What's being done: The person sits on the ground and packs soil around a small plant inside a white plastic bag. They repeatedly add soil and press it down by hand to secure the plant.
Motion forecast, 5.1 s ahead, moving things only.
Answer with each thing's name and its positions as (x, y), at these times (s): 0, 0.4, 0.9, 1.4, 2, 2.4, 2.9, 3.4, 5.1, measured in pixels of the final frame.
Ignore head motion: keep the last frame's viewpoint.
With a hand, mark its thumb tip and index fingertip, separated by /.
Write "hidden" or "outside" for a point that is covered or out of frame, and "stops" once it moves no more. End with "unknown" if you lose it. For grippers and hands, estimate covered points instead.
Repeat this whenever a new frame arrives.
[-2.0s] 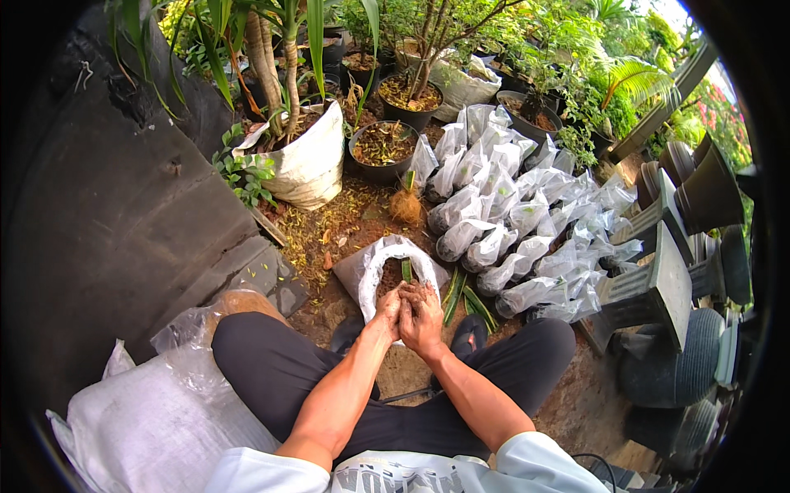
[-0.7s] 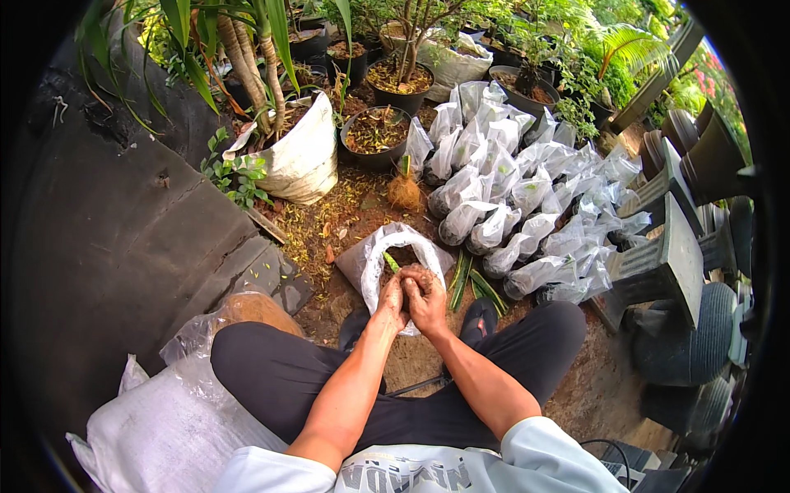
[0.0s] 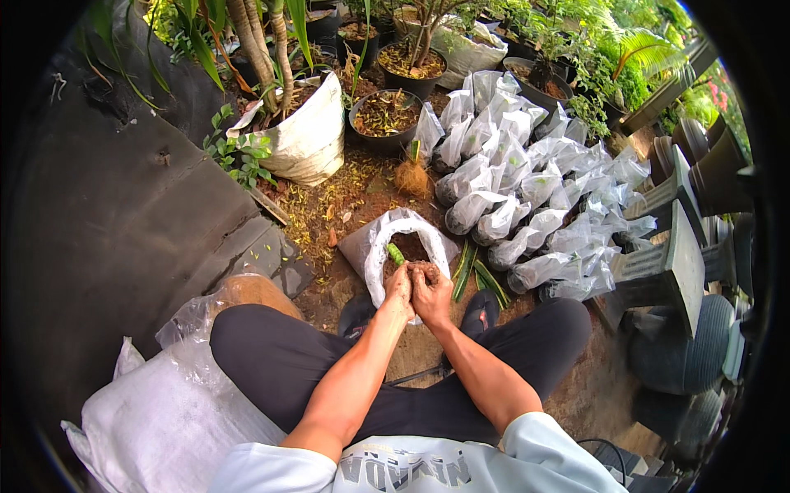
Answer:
soil ball with green leaf cutting: (416, 277) (426, 271) (417, 277) (415, 267) (413, 267) (409, 266) (409, 268) (405, 278) (356, 263)
left hand: (405, 256)/(416, 260) (420, 244)/(431, 252) (413, 258)/(421, 264) (406, 244)/(419, 247) (402, 244)/(416, 250) (394, 242)/(410, 243) (395, 240)/(421, 250) (385, 242)/(421, 250) (323, 242)/(355, 239)
right hand: (417, 265)/(412, 261) (446, 254)/(434, 248) (424, 266)/(421, 261) (430, 254)/(421, 247) (430, 252)/(425, 243) (423, 255)/(417, 247) (428, 250)/(421, 245) (417, 253)/(407, 252) (406, 256)/(404, 256)

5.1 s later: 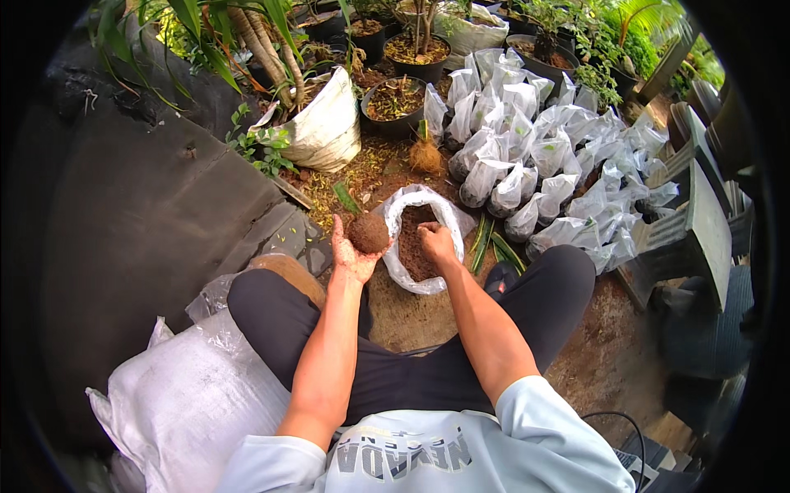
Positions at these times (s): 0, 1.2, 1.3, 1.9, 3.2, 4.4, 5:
soil ball with green leaf cutting: (368, 233) (390, 216) (390, 215) (395, 207) (388, 217) (391, 234) (388, 241)
left hand: (335, 214)/(366, 212) (352, 201)/(386, 193) (352, 199)/(384, 191) (356, 194)/(388, 184) (350, 202)/(387, 195) (361, 222)/(386, 219) (360, 230)/(383, 227)
right hand: (420, 228)/(419, 229) (449, 236)/(447, 234) (454, 238)/(451, 234) (442, 247)/(438, 242) (459, 242)/(455, 239) (434, 255)/(435, 245) (441, 269)/(438, 259)

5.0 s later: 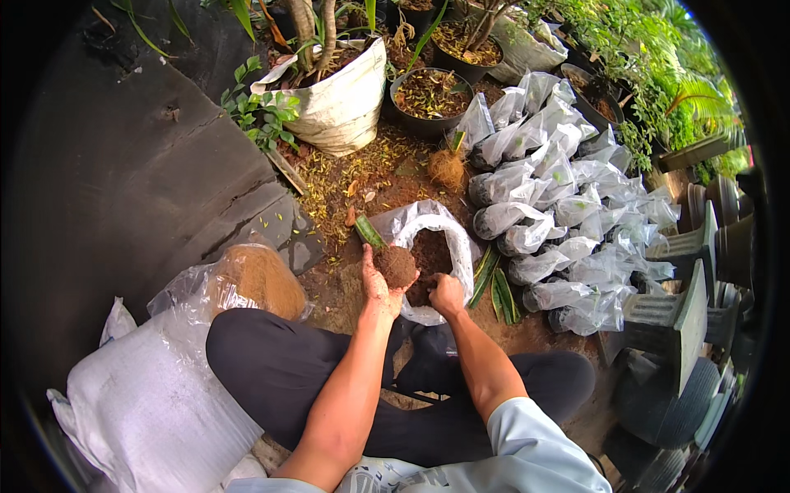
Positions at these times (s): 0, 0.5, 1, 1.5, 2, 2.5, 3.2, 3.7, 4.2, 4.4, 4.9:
soil ball with green leaf cutting: (394, 265) (405, 260) (411, 267) (426, 273) (433, 277) (424, 270) (419, 277) (427, 264) stops
left hand: (365, 246)/(391, 247) (377, 240)/(403, 242) (384, 247)/(403, 249) (410, 246)/(427, 248) (429, 253)/(437, 260) (426, 251)/(431, 250) (420, 256)/(423, 257) (412, 236)/(426, 243) (425, 247)/(431, 252) (429, 243)/(436, 256) (415, 237)/(436, 245)
right hand: (434, 293)/(432, 280) (430, 287)/(424, 279) (435, 273)/(435, 263) (444, 250)/(439, 246) (442, 261)/(438, 261) (434, 262)/(441, 249) (423, 271)/(430, 263) (450, 257)/(437, 250) (440, 258)/(430, 252) (436, 262)/(434, 259) (442, 256)/(438, 248)

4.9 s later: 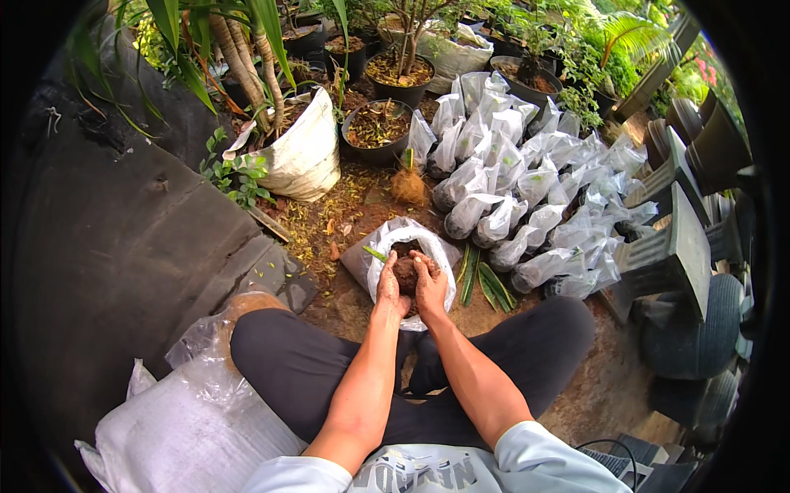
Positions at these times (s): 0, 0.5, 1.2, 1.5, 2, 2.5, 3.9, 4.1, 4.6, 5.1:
left hand: (389, 250)/(411, 254) (400, 257)/(413, 264) (397, 258)/(411, 259) (400, 256)/(414, 260) (402, 261)/(420, 265) (405, 256)/(421, 259) (401, 251)/(414, 256) (410, 254)/(414, 254) (391, 257)/(411, 261) (397, 252)/(420, 256)
right hand: (416, 260)/(412, 255) (408, 271)/(407, 266) (409, 269)/(410, 263) (422, 258)/(410, 258) (419, 265)/(411, 266) (411, 267)/(406, 260) (407, 270)/(405, 253) (433, 255)/(415, 254) (411, 275)/(405, 268) (414, 267)/(413, 252)

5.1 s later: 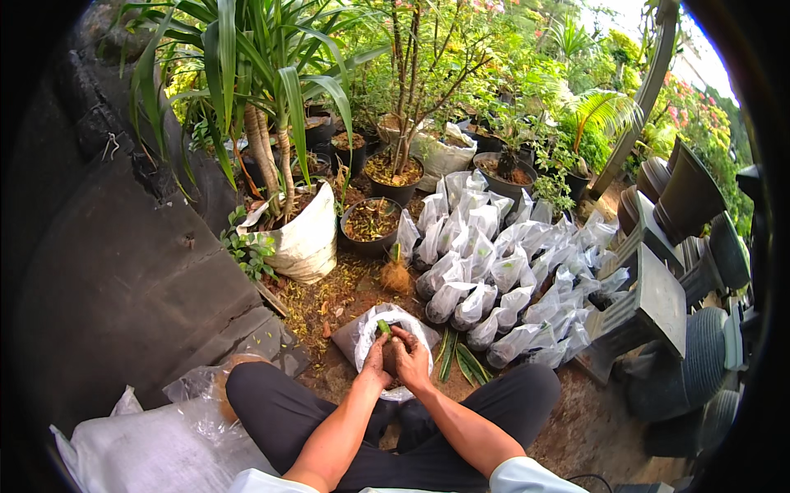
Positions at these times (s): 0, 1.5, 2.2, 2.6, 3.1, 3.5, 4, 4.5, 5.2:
soil ball with green leaf cutting: (391, 354) (390, 352) (387, 359) (391, 354) (392, 352) (391, 351) (399, 351) (394, 356) (373, 349)
left hand: (382, 331)/(402, 335) (377, 329)/(400, 336) (382, 338)/(400, 341) (375, 331)/(395, 335) (376, 330)/(400, 332) (376, 330)/(400, 335) (396, 331)/(402, 334) (381, 335)/(400, 337) (338, 324)/(378, 332)
right hand: (395, 342)/(395, 330) (385, 357)/(385, 339) (384, 357)/(381, 345) (386, 356)/(383, 344) (400, 345)/(399, 333) (395, 349)/(395, 337) (415, 336)/(402, 334) (394, 351)/(389, 344) (423, 322)/(418, 317)

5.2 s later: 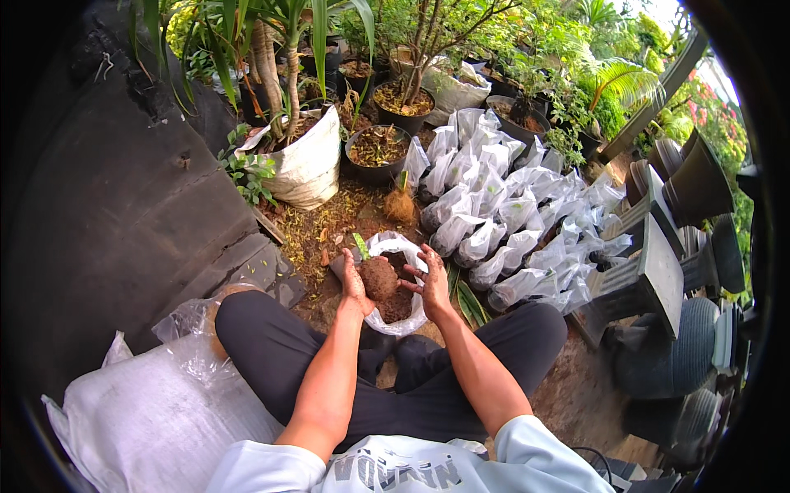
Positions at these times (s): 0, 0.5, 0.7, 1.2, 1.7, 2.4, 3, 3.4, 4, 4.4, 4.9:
soil ball with green leaf cutting: (377, 277) (382, 283) (378, 282) (374, 282) (381, 286) (363, 286) (370, 285) (371, 287) (392, 296) stops
left hand: (341, 248)/(383, 259) (351, 247)/(389, 266) (345, 248)/(385, 264) (340, 250)/(382, 265) (351, 250)/(388, 268) (345, 266)/(359, 269) (349, 266)/(364, 268) (352, 266)/(367, 268) (382, 271)/(393, 276) (386, 264)/(399, 269) (396, 275)/(404, 278)
right hand: (431, 251)/(424, 247) (413, 257)/(410, 250) (416, 255)/(414, 249) (416, 255)/(411, 250) (402, 263)/(399, 260) (392, 292)/(393, 275) (393, 321)/(392, 310) (397, 300)/(398, 295) (407, 266)/(399, 267) (393, 280)/(393, 270) (399, 285)/(408, 264)

